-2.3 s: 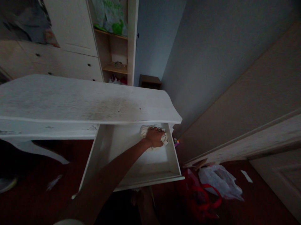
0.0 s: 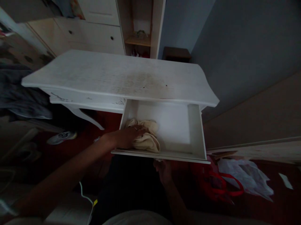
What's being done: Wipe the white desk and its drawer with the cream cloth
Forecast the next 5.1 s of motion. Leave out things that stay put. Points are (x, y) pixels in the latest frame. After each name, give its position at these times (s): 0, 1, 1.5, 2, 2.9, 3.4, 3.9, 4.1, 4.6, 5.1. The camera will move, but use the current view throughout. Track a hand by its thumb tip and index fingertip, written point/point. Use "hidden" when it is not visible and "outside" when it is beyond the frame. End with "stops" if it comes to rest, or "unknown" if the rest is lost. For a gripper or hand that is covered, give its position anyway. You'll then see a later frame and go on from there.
cream cloth: (143, 136) (142, 125) (140, 130) (136, 138) (135, 134) (141, 133) (135, 123) (140, 123) (143, 120) (153, 116)
white desk drawer: (162, 130) (165, 137) hidden hidden (166, 132) (165, 132) (164, 133) (163, 133) (162, 131) (160, 132)
left hand: (131, 142)/(147, 131) (141, 110)/(141, 110) (128, 125)/(137, 122) (116, 148)/(129, 141) (126, 149)/(141, 132) (146, 132)/(143, 116) (153, 123)/(153, 110) (149, 134)/(145, 118) (148, 112)/(143, 108) (161, 109)/(156, 105)

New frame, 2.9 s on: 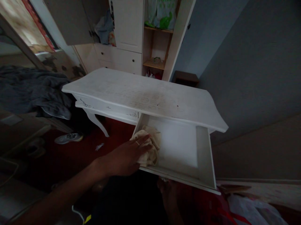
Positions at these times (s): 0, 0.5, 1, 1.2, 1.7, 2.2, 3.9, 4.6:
cream cloth: (147, 147) (150, 146) (146, 136) (150, 136) (153, 134) (163, 131) (185, 137) (184, 137)
white desk drawer: (174, 150) (173, 150) (172, 150) (171, 151) (170, 148) (168, 148) (160, 148) (161, 149)
left hand: (137, 161)/(153, 146) (155, 147)/(153, 130) (163, 138)/(164, 125) (158, 149)/(156, 132) (159, 127)/(154, 123) (170, 125)/(166, 121) (197, 140)/(196, 134) (194, 141)/(197, 133)
right hand: (168, 175)/(163, 180) (167, 175)/(162, 178) (167, 175)/(163, 175) (168, 176)/(163, 174) (165, 172)/(164, 166) (162, 171)/(161, 166) (161, 171)/(161, 167) (161, 172)/(160, 168)

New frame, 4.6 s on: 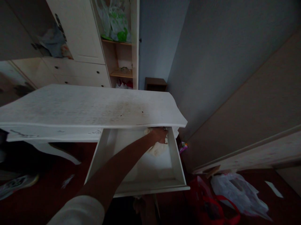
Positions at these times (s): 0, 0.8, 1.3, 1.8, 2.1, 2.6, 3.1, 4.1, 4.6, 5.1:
cream cloth: (157, 141) (150, 152) (123, 151) (120, 159) (118, 165) (138, 163) (145, 160) (152, 159) stops
white desk drawer: (136, 162) (138, 160) (142, 160) (141, 157) (138, 156) (137, 158) (134, 157) stops
left hand: (165, 143)/(167, 134) (157, 162)/(162, 160) (135, 143)/(130, 138) unknown
right hand: (138, 188)/(138, 184) (138, 188)/(138, 184) (140, 191)/(136, 198) (141, 191)/(137, 195) (142, 190)/(137, 195) (141, 192)/(139, 196) (140, 192)/(139, 196) (140, 192)/(138, 200) (140, 191)/(137, 201) (140, 193)/(139, 199)

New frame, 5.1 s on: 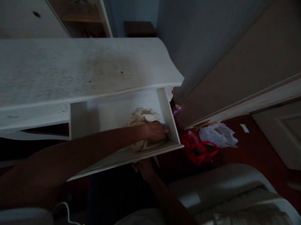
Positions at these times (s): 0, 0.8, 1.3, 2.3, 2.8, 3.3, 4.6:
white desk drawer: (122, 130) (122, 130) (123, 130) (123, 129) (124, 128) (123, 128) (130, 128)

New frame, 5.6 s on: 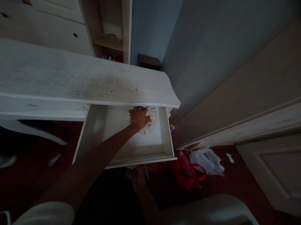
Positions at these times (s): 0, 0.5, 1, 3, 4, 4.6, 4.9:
cream cloth: (143, 120) (150, 131) (143, 145) (162, 136) (164, 140) (124, 160) (82, 164)
white desk drawer: (126, 136) (126, 136) (130, 135) (124, 136) (124, 137) (131, 134) (133, 136)
left hand: (149, 117)/(146, 111) (155, 131)/(158, 127) (147, 147)/(153, 143) (174, 141)/(174, 140) (168, 139)/(175, 138) (121, 156)/(136, 155) (81, 162)/(96, 156)

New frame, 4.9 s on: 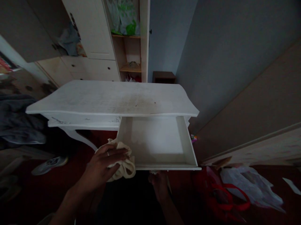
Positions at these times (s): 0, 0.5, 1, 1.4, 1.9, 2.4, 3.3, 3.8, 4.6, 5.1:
cream cloth: (119, 161) (121, 123) (132, 84) (133, 99) stops
white desk drawer: (154, 142) (154, 144) (156, 144) (154, 143) (153, 140) (153, 133) (151, 120) stops
left hand: (118, 160)/(127, 156) (122, 119)/(127, 115) (130, 81)/(131, 75) (132, 102)/(126, 90) (131, 102)/(126, 91) (131, 102)/(126, 91) (131, 102)/(125, 91) (131, 102)/(125, 91) (131, 102)/(126, 92) (131, 91)/(129, 97)
right hand: (158, 168)/(153, 174) (158, 168)/(154, 171) (157, 169)/(151, 172) (158, 171)/(150, 174) (159, 169)/(151, 172) (158, 152)/(152, 156) (153, 119)/(150, 124) (154, 118)/(150, 123) (175, 96)/(176, 102) (176, 96)/(176, 100)

